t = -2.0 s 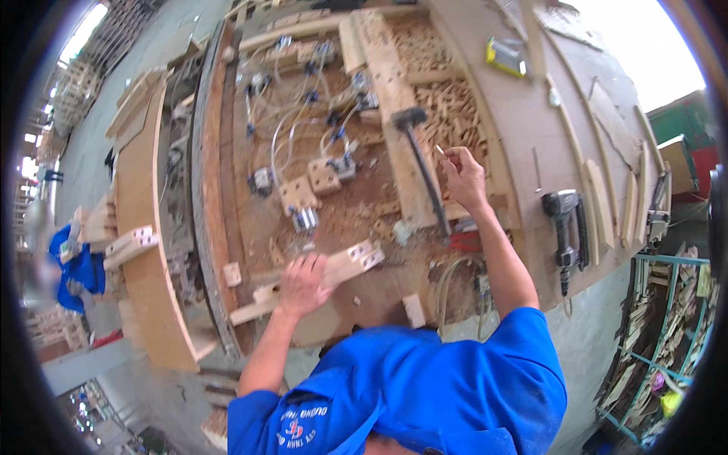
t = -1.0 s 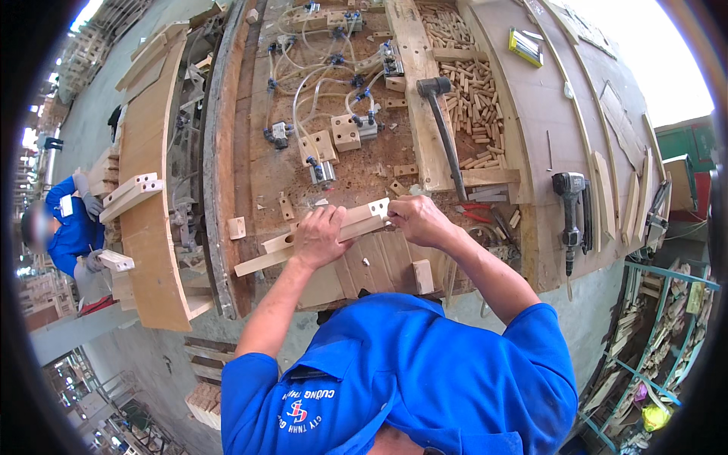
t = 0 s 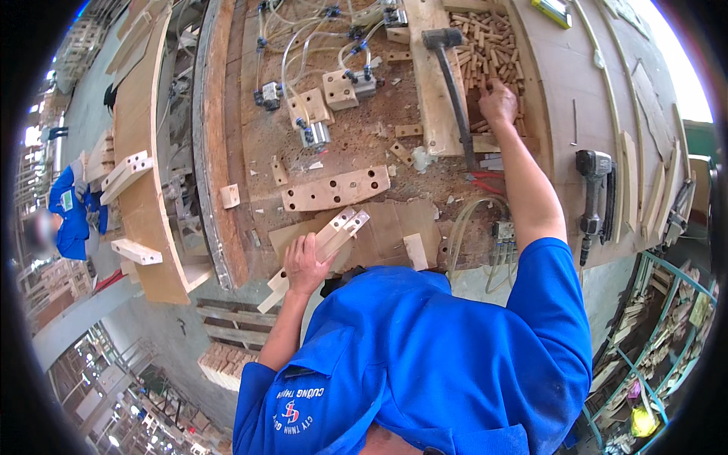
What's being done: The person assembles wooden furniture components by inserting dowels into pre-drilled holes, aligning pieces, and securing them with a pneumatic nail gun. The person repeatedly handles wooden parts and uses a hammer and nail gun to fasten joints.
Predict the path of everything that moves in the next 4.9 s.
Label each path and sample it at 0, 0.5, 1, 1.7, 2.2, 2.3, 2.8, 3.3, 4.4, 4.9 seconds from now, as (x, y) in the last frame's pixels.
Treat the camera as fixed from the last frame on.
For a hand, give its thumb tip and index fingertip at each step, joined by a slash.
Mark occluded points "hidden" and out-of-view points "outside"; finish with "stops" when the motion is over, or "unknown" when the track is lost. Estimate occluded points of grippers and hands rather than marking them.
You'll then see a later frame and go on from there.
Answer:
long tapered wooden rail: (321, 257) (318, 252) (316, 257) (331, 257) (332, 255) (332, 253) (384, 223) (450, 205) (400, 231) (402, 217)
short mitred wooden piece: (318, 242) (312, 241) (313, 243) (342, 235) (343, 237) (343, 236) (374, 207) (326, 184) (294, 246) (321, 234)
small wooden dowel: (487, 86) hidden hidden (399, 220) (397, 219) hidden hidden hidden hidden hidden
left hand: (337, 251)/(314, 233) (332, 251)/(306, 230) (334, 256)/(308, 237) (363, 245)/(347, 223) (363, 247)/(349, 225) (362, 248)/(349, 227) (382, 237)/(351, 210) (349, 235)/(324, 160) (309, 294)/(244, 190) (321, 278)/(270, 177)
right hand: (482, 87)/(487, 82) (432, 201)/(430, 195) (407, 231)/(403, 220) (408, 223)/(408, 217) (399, 224)/(401, 220) (398, 227)/(399, 223) (374, 239)/(383, 196) (426, 213)/(453, 136) (421, 282)/(441, 213) (419, 268)/(439, 195)

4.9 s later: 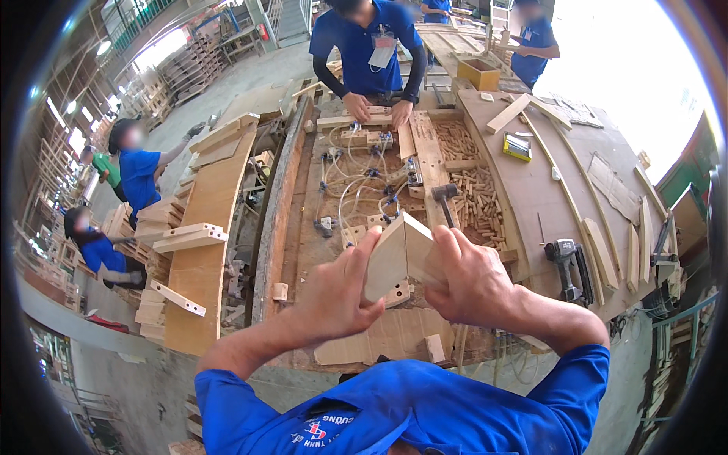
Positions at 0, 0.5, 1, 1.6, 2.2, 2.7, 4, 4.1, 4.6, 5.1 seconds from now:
long tapered wooden rail: (424, 253) (404, 260) (366, 288) (364, 272) (359, 285) (363, 278) stops
short mitred wooden piece: (387, 259) (428, 145) (415, 220) (421, 227) stops
left hand: (378, 297)/(373, 224) (381, 296)/(372, 253) (346, 310)/(350, 282) (348, 288)/(353, 265) (314, 300)/(327, 280) (316, 298)/(329, 281) (325, 225)/(321, 222) (325, 225)/(321, 222) (329, 234)/(324, 227) (380, 292)/(377, 290)
right hand: (434, 285)/(439, 238) (428, 216)/(444, 208) (435, 303)/(435, 302) (433, 303)/(433, 303) (435, 295)/(438, 291) (426, 248)/(454, 212) (421, 252)/(450, 213) (421, 252)/(449, 213) (442, 246)/(467, 225) (523, 309)/(533, 315)

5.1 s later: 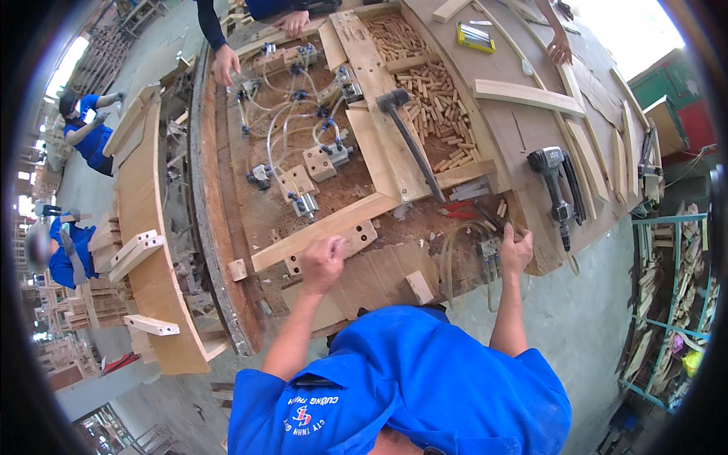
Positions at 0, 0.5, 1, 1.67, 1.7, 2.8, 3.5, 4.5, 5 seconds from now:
left hand: (341, 241)/(337, 239) (365, 228)/(357, 231) stops
right hand: (509, 227)/(521, 231) (517, 234)/(515, 233) (518, 234)/(510, 241) (517, 234)/(510, 242) (517, 234)/(510, 242) (518, 234)/(511, 239) (509, 239)/(514, 236) stops

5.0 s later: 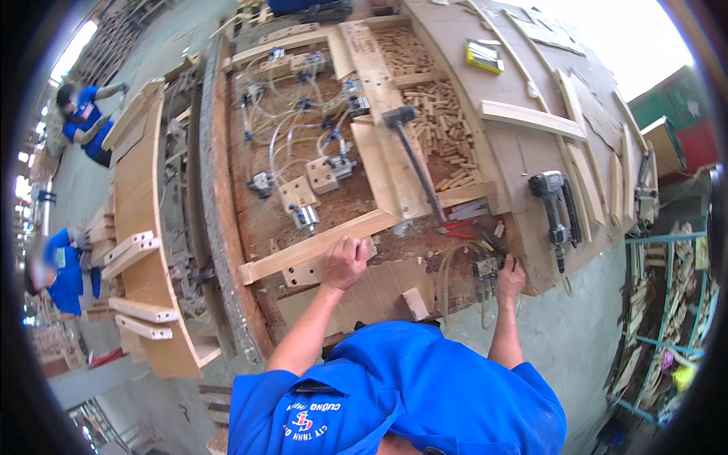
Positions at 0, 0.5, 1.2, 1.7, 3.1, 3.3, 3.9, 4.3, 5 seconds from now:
pneumatic nail gun: (554, 207) (554, 207) (554, 207) (554, 207) (437, 225) (433, 224) (431, 228) (433, 229) (559, 207)
left hand: (367, 242)/(359, 246) (364, 243)/(356, 246) (367, 242)/(359, 246) (367, 245)/(360, 247) (419, 242)/(416, 238) (416, 240)/(414, 235) (417, 241)/(416, 235) (420, 243)/(419, 237) (264, 184)/(260, 180)
right hand: (512, 254)/(513, 257) (509, 254)/(510, 255) (510, 254)/(514, 256) (474, 218)/(486, 207) (431, 203)/(419, 216) (424, 202)/(414, 215) (422, 206)/(411, 217) (424, 209)/(415, 220) (554, 207)/(565, 195)

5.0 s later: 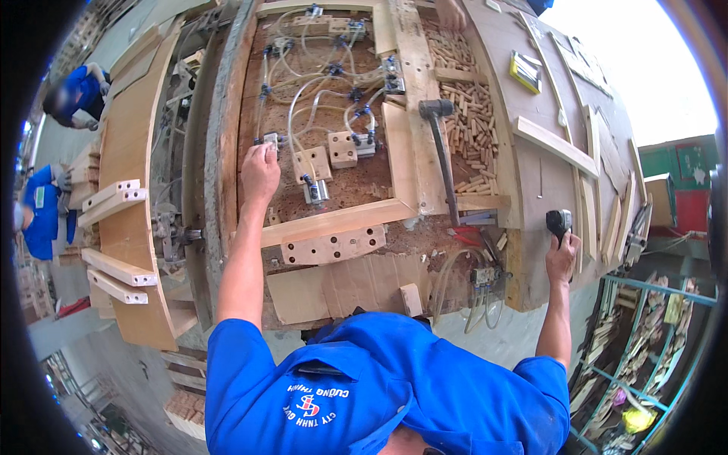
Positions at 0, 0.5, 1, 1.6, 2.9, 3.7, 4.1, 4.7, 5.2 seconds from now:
long tapered wooden rail: (336, 221) (336, 221) (331, 219) (327, 219) (567, 83) (563, 84) (563, 84) (563, 84) hidden
short mitred wooden piece: (400, 155) (400, 155) (404, 157) (405, 159) (610, 65) (605, 85) (605, 85) (605, 85) hidden
L-shaped wooden assembly: (565, 149) (565, 149) (565, 149) (565, 149) (565, 149) (562, 156) (551, 119) (342, 240) (335, 224)
left hand: (274, 146)/(270, 141) (286, 213)/(280, 218) (294, 206)/(288, 213) (296, 201)/(289, 210) (373, 156)/(377, 161) (340, 213)/(344, 211) (414, 213)/(410, 188) (275, 282)/(268, 247) (268, 249)/(266, 224)
right hand: (555, 234)/(569, 225) (500, 278)/(512, 270) (491, 277)/(506, 270) (491, 277)/(507, 268) (541, 115)/(545, 121) (541, 155)/(550, 137) (534, 134)/(558, 108) (279, 264)/(277, 236) (317, 280)/(314, 246)

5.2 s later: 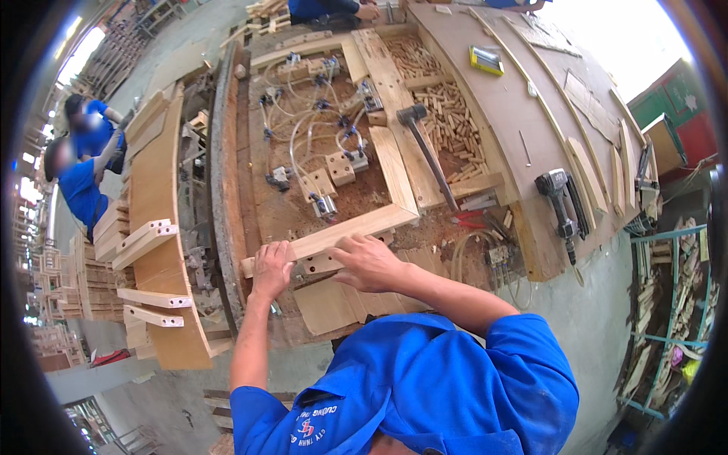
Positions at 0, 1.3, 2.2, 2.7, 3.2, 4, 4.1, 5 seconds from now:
left hand: (292, 265)/(286, 241) (291, 264)/(298, 238) (276, 182)/(271, 177) (277, 184)/(272, 179) (279, 176)/(275, 175) (299, 197)/(292, 194) (311, 206)/(305, 203) (342, 233)/(338, 230)
right hand: (336, 280)/(328, 248) (517, 259)/(527, 261) (520, 251)/(513, 261) (517, 252)/(524, 251) (513, 253)/(520, 249) (519, 248)/(519, 252) (519, 249)/(522, 252) (555, 216)/(572, 200)

